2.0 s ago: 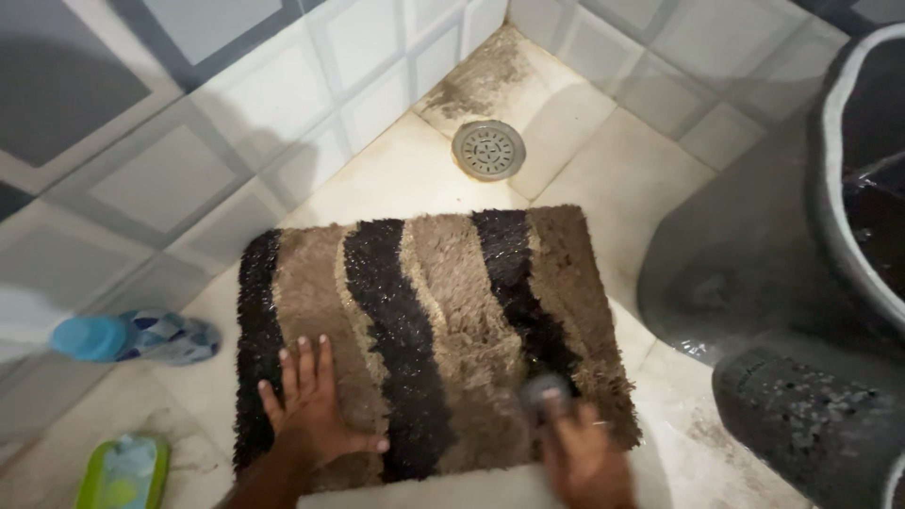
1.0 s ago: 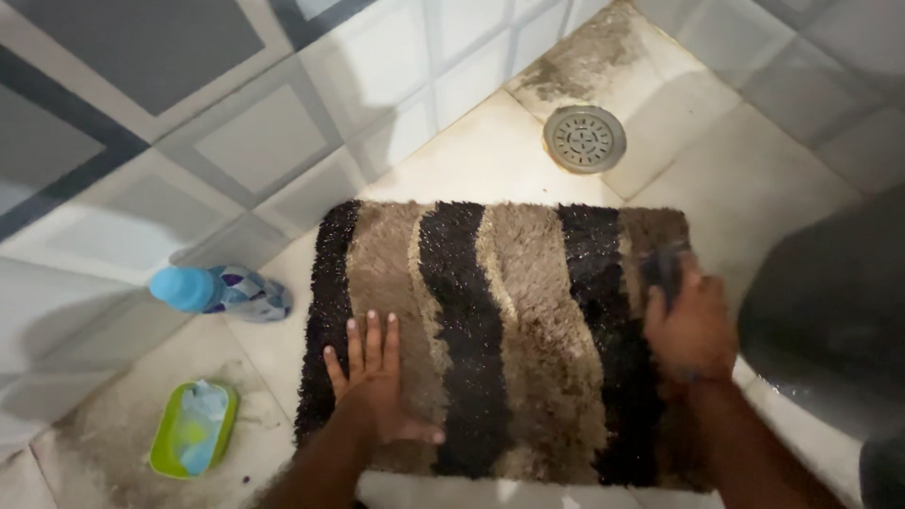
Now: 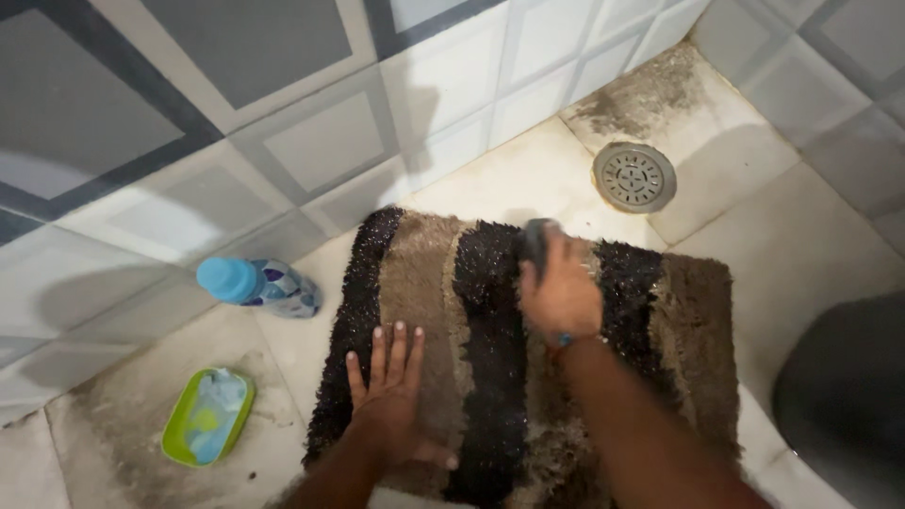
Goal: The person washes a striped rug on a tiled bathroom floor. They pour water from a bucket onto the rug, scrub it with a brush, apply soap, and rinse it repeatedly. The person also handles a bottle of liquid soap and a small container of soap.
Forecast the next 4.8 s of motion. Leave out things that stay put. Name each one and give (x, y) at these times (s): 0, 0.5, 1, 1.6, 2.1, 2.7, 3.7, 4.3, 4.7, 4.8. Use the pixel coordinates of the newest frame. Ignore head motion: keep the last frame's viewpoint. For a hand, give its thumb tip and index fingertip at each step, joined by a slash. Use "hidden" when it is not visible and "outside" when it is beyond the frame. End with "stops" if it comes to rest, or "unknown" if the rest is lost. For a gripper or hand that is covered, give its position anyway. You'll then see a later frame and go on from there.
dark scrub brush: (536, 249) (583, 344) (522, 268) (428, 313) (474, 350) (584, 406) (577, 331) (605, 269) (621, 333) (591, 324)
right hand: (519, 275)/(543, 233) (579, 390)/(584, 344) (510, 304)/(517, 264) (466, 325)/(443, 286) (481, 383)/(477, 327) (596, 447)/(593, 397) (591, 370)/(594, 327) (604, 310)/(616, 269) (598, 343)/(648, 318) (569, 338)/(619, 311)

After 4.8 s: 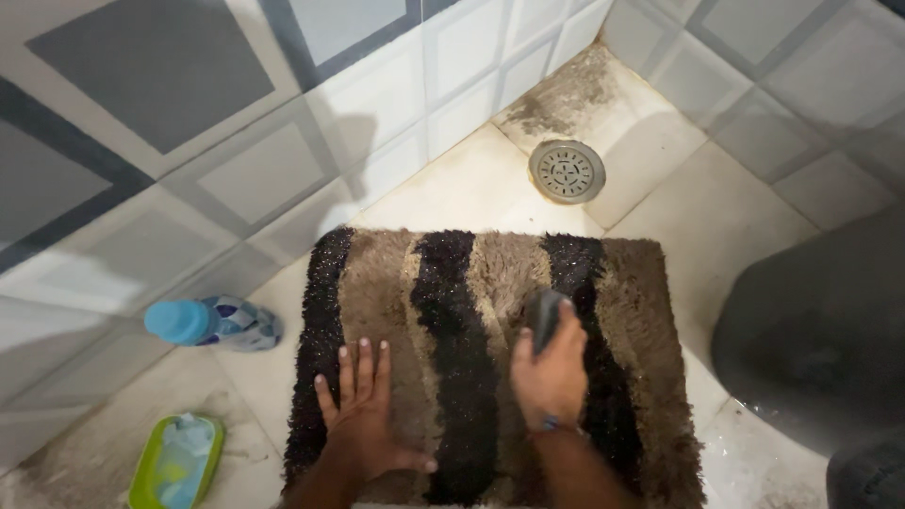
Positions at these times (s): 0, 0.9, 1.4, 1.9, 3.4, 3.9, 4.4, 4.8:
dark scrub brush: (544, 320) (401, 268) (371, 312) (405, 457) (411, 433) (441, 401) (489, 339) (505, 354)
left hand: (431, 474)/(378, 345) (440, 475)/(381, 351) (435, 453)/(381, 350) (352, 382)/(346, 372) (320, 368)/(332, 388) (390, 410)/(355, 385) (425, 415)/(399, 366) (430, 420)/(401, 356)
right hand: (525, 335)/(569, 304) (413, 298)/(399, 251) (389, 339)/(359, 288) (428, 488)/(387, 443) (446, 453)/(406, 417) (468, 422)/(462, 370) (515, 360)/(515, 313) (532, 386)/(535, 328)

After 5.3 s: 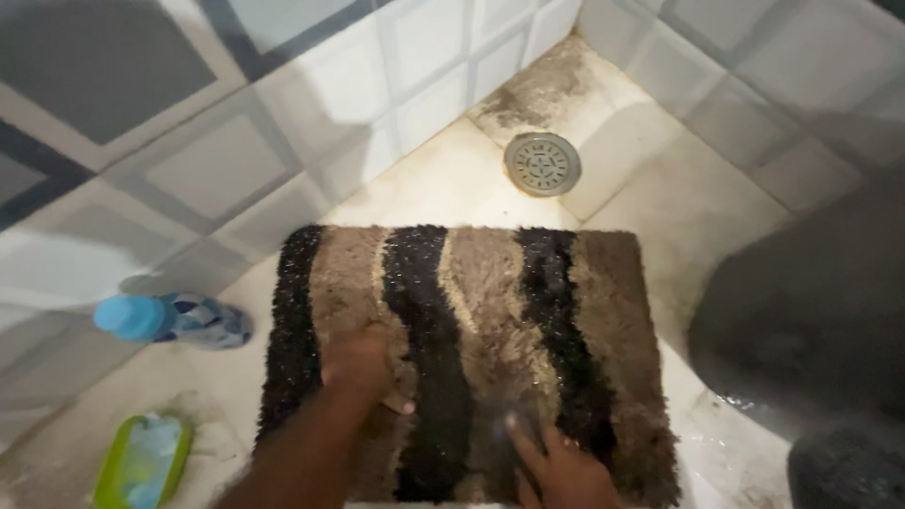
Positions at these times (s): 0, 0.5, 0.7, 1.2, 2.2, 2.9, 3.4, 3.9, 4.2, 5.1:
dark scrub brush: (520, 436) (511, 425) (603, 299) (658, 252) (613, 337) (542, 399) hidden hidden hidden hidden
blue diamond-patterned liquid soap bottle: (195, 321) (195, 321) (195, 321) (195, 321) (195, 321) (195, 321) (195, 321) hidden hidden (759, 281)
left hand: (399, 399)/(373, 345) (404, 405)/(377, 343) (406, 407)/(380, 340) (396, 385)/(379, 345) (453, 443)/(456, 316) outside/(233, 449) outside/(21, 311) outside outside unknown
right hand: (538, 435)/(544, 381) (525, 457)/(514, 410) (589, 331)/(613, 285) (622, 269)/(656, 239) (667, 368)/(618, 355) (572, 428)/(546, 430) (526, 400)/(533, 387) (84, 356)/(95, 279) (179, 346)/(204, 297) unknown

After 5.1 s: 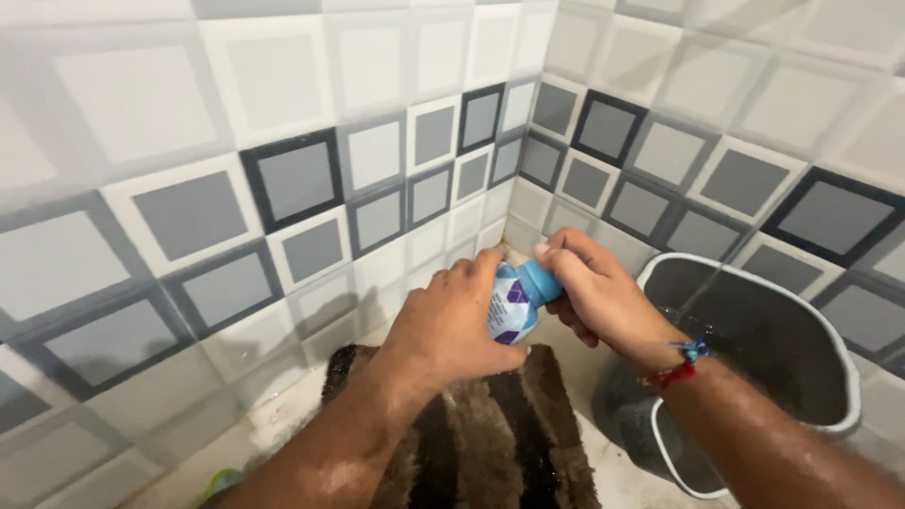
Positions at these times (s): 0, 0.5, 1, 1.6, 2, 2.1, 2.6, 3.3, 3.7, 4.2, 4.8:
blue diamond-patterned liquid soap bottle: (502, 308) (521, 359) (485, 364) (478, 358) (477, 361) (473, 361) (469, 360) (468, 344) (427, 306) (430, 295) (494, 317)
light blue bottle cap: (546, 276) (588, 310) (557, 329) (545, 326) (544, 331) (546, 333) (573, 324) (613, 332) (601, 319) (595, 343) (588, 374)
left hand: (518, 358)/(493, 258) (566, 388)/(570, 303) (515, 397)/(526, 327) (503, 393)/(506, 321) (504, 398)/(505, 323) (504, 398)/(504, 328) (506, 393)/(506, 323) (489, 393)/(497, 313) (433, 322)/(488, 287) (434, 311)/(496, 284) (505, 331)/(550, 297)
right hand: (544, 249)/(545, 275) (583, 283)/(595, 296) (560, 317)/(548, 303) (551, 327)/(535, 302) (537, 311)/(534, 314) (534, 327)/(530, 325) (564, 342)/(556, 308) (578, 294)/(589, 314) (563, 318)/(582, 334) (562, 331)/(574, 335) (533, 331)/(525, 345)

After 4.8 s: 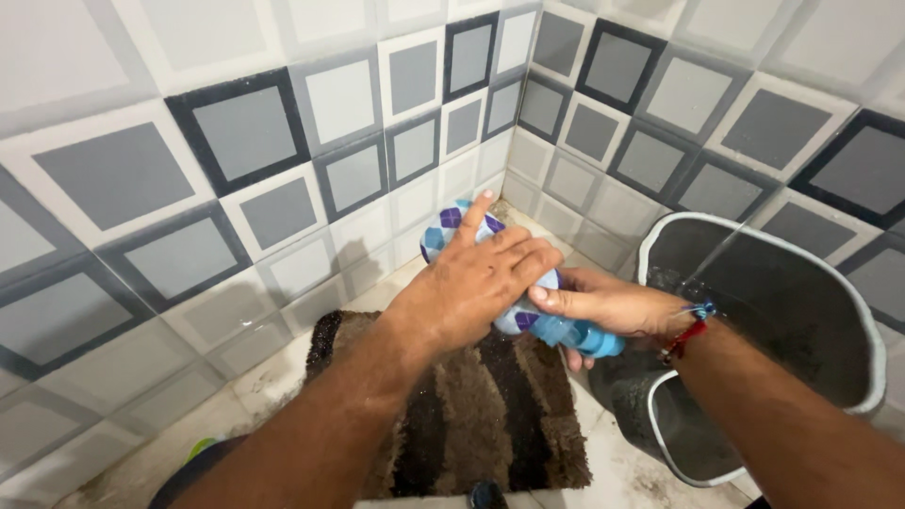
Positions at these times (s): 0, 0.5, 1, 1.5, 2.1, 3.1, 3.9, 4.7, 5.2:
blue diamond-patterned liquid soap bottle: (492, 273) (502, 217) (458, 219) (411, 198) (410, 199) (424, 216) (419, 210) stops
light blue bottle cap: (598, 341) (587, 316) (579, 320) hidden hidden hidden hidden hidden hidden
left hand: (501, 293)/(555, 253) (485, 250)/(406, 159) (480, 214)/(436, 184) (439, 207)/(382, 166) (439, 213)/(380, 163) (447, 221)/(393, 177) stops
right hand: (533, 294)/(526, 307) (551, 236)/(518, 263) (508, 265)/(521, 272) (511, 286)/(528, 298) (505, 296)/(519, 304) (501, 286)/(512, 293) (500, 293)/(506, 279) stops

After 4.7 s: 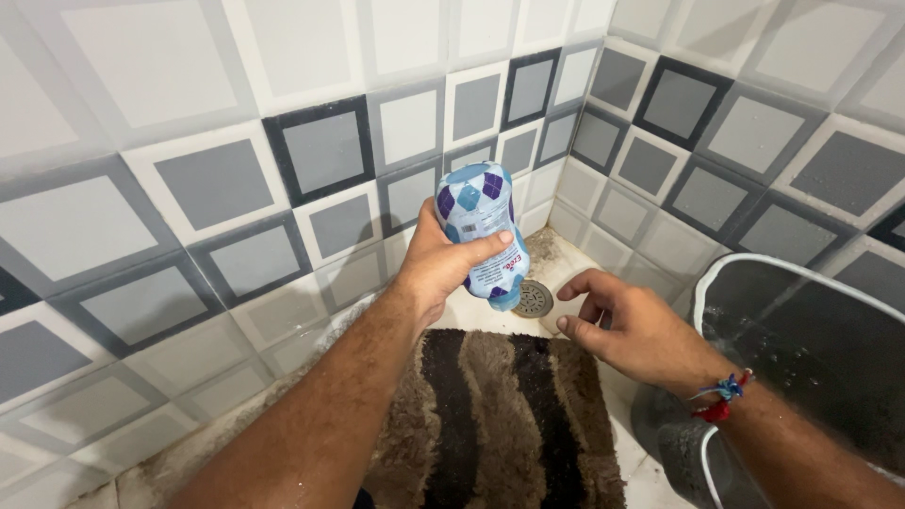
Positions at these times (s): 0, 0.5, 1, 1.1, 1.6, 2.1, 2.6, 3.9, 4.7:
blue diamond-patterned liquid soap bottle: (482, 233) (483, 235) (497, 249) (511, 251) (552, 263) (554, 265) (500, 228) (477, 247) (481, 245)
left hand: (508, 239)/(449, 200) (508, 245)/(456, 198) (519, 254)/(476, 200) (530, 258)/(489, 201) (575, 276)/(549, 216) (576, 276)/(550, 215) (524, 238)/(477, 195) (500, 252)/(458, 212) (498, 248)/(465, 208)
right hand: (557, 325)/(560, 306) (557, 323)/(561, 304) (557, 316)/(562, 291) (554, 305)/(562, 272) (562, 293)/(572, 260) (560, 291)/(570, 260) (577, 283)/(587, 258) (574, 296)/(575, 291) (577, 299)/(577, 298)

